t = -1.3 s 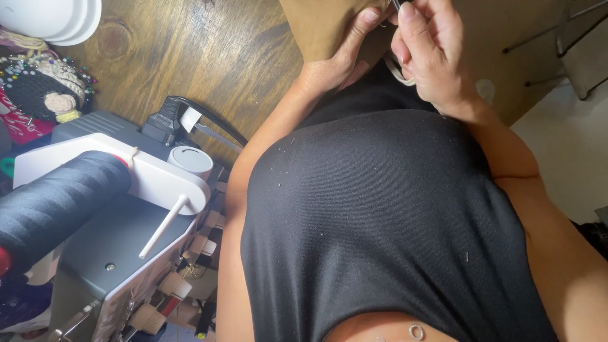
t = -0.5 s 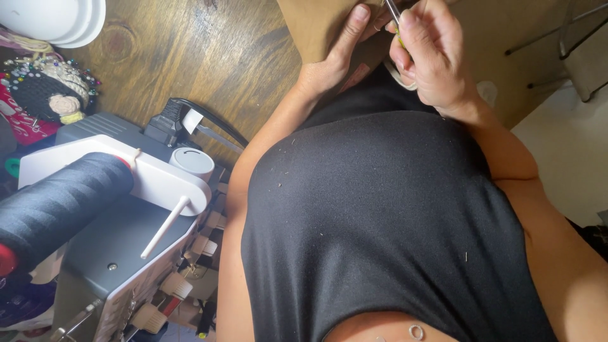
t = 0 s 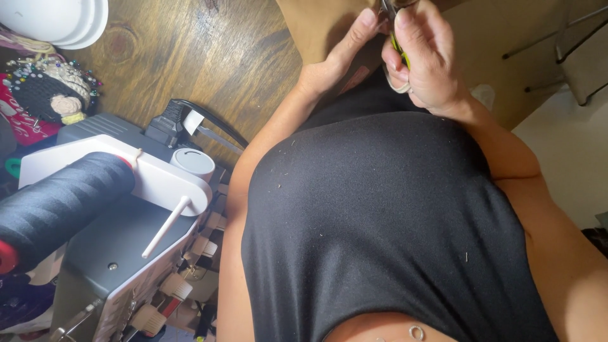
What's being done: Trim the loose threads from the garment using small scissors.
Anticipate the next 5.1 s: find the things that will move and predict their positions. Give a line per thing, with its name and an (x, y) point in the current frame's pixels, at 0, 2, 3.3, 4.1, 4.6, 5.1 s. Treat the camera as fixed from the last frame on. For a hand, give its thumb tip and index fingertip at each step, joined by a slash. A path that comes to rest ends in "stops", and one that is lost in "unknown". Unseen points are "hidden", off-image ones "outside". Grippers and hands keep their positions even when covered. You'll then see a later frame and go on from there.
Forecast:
tan fabric garment: (320, 21) (308, 19) (313, 18) (309, 19) stops
yellow-handled thread snips: (395, 34) (456, 14) (396, 36) (392, 29) (387, 26) (382, 33)
left hand: (369, 14)/(375, 36) (345, 1)/outside outside/(363, 21) outside/(347, 23) outside/(342, 37) outside/(338, 16)
right hand: (402, 19)/(393, 25) (432, 6)/(425, 24) (397, 16)/(376, 39) (390, 7)/(371, 27) (385, 9)/(368, 26) (384, 22)/(367, 38)

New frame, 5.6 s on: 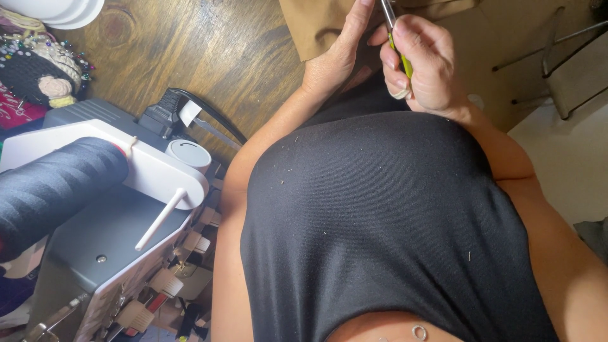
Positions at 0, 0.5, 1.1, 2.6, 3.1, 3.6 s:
yellow-handled thread snips: (394, 40) (398, 38) (395, 33) (398, 30) (399, 30) (425, 12)
left hand: outside/(357, 24) outside/(352, 26) (374, 29)/outside outside/(366, 25) (378, 3)/(373, 28) outside
right hand: (400, 25)/(380, 41) (404, 22)/(380, 40) (401, 12)/(378, 30) (396, 9)/(381, 28) (396, 6)/(384, 29) (383, 13)/outside

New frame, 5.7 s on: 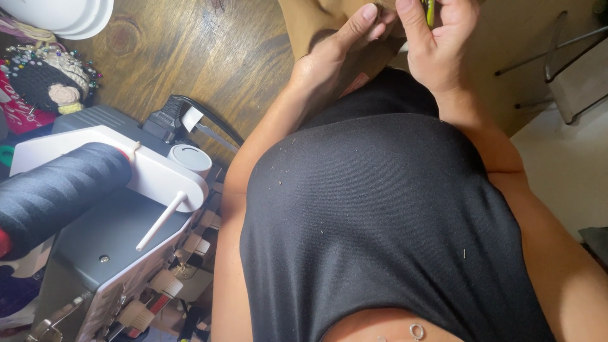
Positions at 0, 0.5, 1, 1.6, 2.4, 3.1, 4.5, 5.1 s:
yellow-handled thread snips: (429, 11) (432, 10) (397, 33) (398, 35) (391, 29) (392, 32) (399, 30) (399, 30)
left hand: (332, 32)/(395, 22) (358, 1)/outside (364, 9)/(401, 23) (374, 8)/(372, 45) outside/(371, 25) outside/(353, 25) outside/(347, 29) outside/(347, 31)
right hand: outside/(415, 11) outside/(411, 4) (408, 21)/(379, 38) (408, 18)/(381, 34) (396, 19)/(378, 32) (401, 16)/(377, 36) (402, 9)/(386, 33) (403, 8)/(383, 33)

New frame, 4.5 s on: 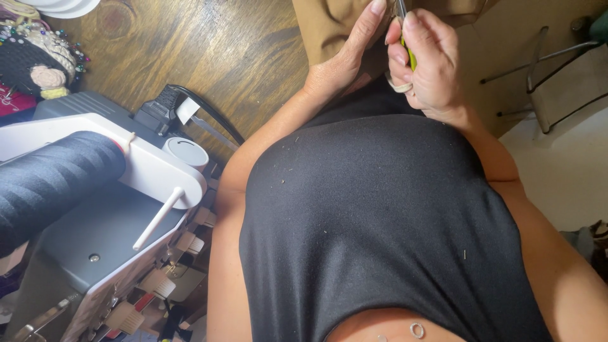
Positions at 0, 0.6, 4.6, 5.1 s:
tan fabric garment: (333, 21) (329, 20) (360, 39) (333, 15)
yellow-handled thread snips: (405, 36) (404, 37) outside outside
right hand: (409, 16)/(391, 39) (411, 15)/(388, 38) (376, 4)/(385, 14) outside

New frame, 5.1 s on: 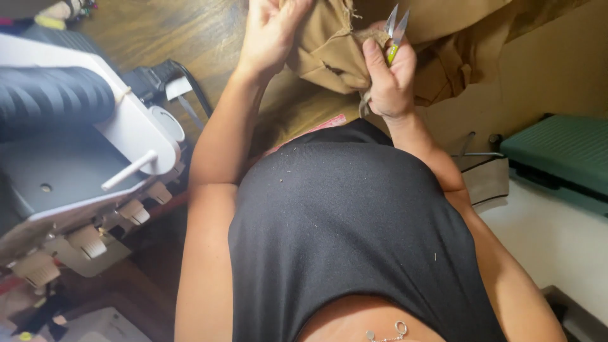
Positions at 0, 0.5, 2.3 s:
tan fabric garment: (344, 46) (425, 14) (325, 65)
yellow-handled thread snips: (394, 42) (389, 21) hidden
left hand: outside/(300, 10) (329, 36)/(315, 25) (272, 55)/(274, 51)
right hand: (367, 41)/(365, 35) (350, 35)/(347, 22) (312, 42)/(326, 34)

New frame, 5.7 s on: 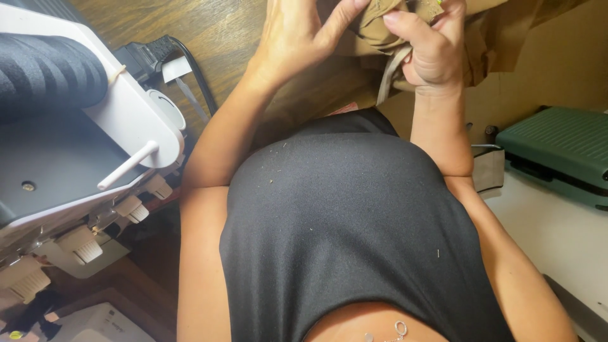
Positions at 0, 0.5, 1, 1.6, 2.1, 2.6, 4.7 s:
tan fabric garment: (380, 33) (376, 37) (380, 36) (386, 40) (392, 43) (394, 47) (397, 58)
yellow-handled thread snips: hidden hidden (440, 31) (433, 27) (439, 37) (443, 47) hidden
right hand: (389, 15)/outside (403, 14)/outside (406, 13)/(414, 26) (398, 10)/(387, 41) unknown

